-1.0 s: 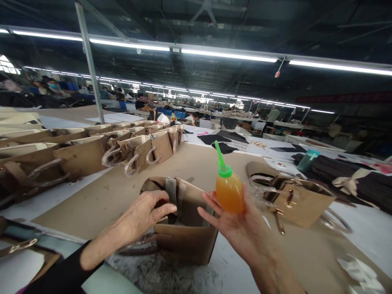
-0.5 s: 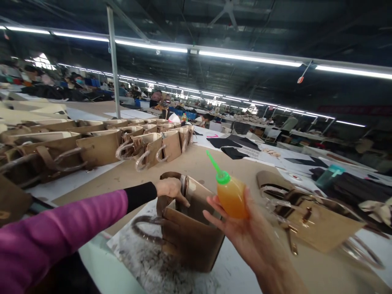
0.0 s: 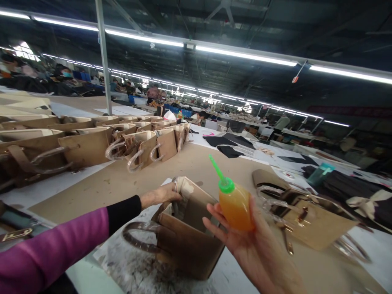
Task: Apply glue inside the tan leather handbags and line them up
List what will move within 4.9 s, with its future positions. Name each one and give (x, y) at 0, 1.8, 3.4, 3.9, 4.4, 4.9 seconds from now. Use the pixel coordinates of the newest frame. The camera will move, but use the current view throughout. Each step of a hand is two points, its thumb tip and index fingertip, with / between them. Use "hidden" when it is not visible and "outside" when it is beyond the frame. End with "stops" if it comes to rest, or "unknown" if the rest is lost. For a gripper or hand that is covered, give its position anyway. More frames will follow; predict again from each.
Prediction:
glue squeeze bottle with green nozzle: (235, 205) (276, 252) outside outside (262, 267) (237, 248)
tan leather handbag: (189, 233) (171, 263) hidden hidden hidden (189, 223)
left hand: (184, 201)/(187, 199) (203, 228)/(205, 220) unknown
right hand: (252, 195)/(230, 196) (276, 261)/(282, 238) outside/(260, 275) outside (266, 267)/(261, 253) (237, 248)/(241, 240)

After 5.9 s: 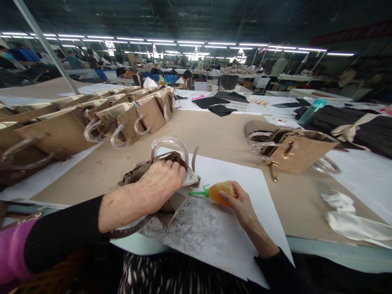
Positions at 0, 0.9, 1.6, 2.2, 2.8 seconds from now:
glue squeeze bottle with green nozzle: (221, 193) (217, 207) (219, 223) (219, 225) (219, 221)
right hand: (221, 191)/(223, 187) (219, 203)/(218, 200) (222, 218)/(218, 213) (222, 217)/(218, 215) (220, 222)/(225, 211)

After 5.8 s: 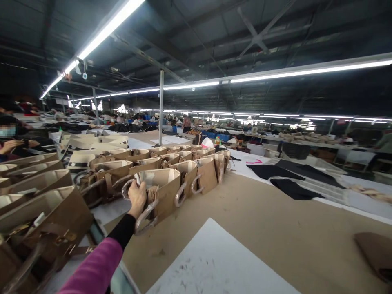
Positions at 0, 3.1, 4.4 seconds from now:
left hand: (143, 183)/(142, 186) outside unknown

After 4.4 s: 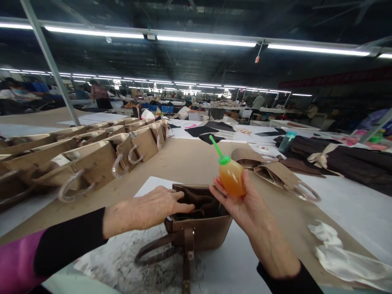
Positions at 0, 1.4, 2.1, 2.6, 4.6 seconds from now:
glue squeeze bottle with green nozzle: (232, 176) (196, 182) (161, 193) (203, 174) (206, 182)
tan leather handbag: hidden (186, 230) (179, 235) (181, 217) (177, 215)
right hand: (242, 170)/(227, 171) (204, 170)/(191, 178) (166, 176)/(151, 191) (211, 161)/(197, 172) (215, 170)/(202, 176)

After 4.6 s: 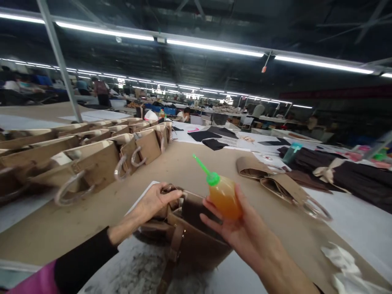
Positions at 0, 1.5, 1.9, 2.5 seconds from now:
glue squeeze bottle with green nozzle: (224, 198) (239, 214) (286, 244) (266, 232)
tan leather handbag: (190, 233) hidden hidden (170, 280)
right hand: (236, 185)/(219, 190) (258, 206)/(234, 209) (294, 247)/(284, 224) (267, 240)/(270, 215)

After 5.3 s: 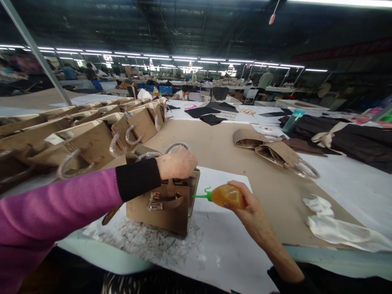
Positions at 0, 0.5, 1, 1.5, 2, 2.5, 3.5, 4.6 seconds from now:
glue squeeze bottle with green nozzle: (227, 196) (221, 210) (224, 226) (225, 234) (245, 215) (225, 206) (227, 223) (228, 241)
tan leather handbag: hidden (165, 205) (163, 227) (151, 242) (160, 198) (162, 214) (164, 218) (162, 218)
right hand: (224, 200)/(228, 185) (220, 214)/(222, 198) (223, 231)/(225, 212) (225, 236)/(226, 220) (248, 212)/(243, 202) (224, 205)/(228, 196) (228, 220)/(226, 213) (231, 235)/(225, 230)

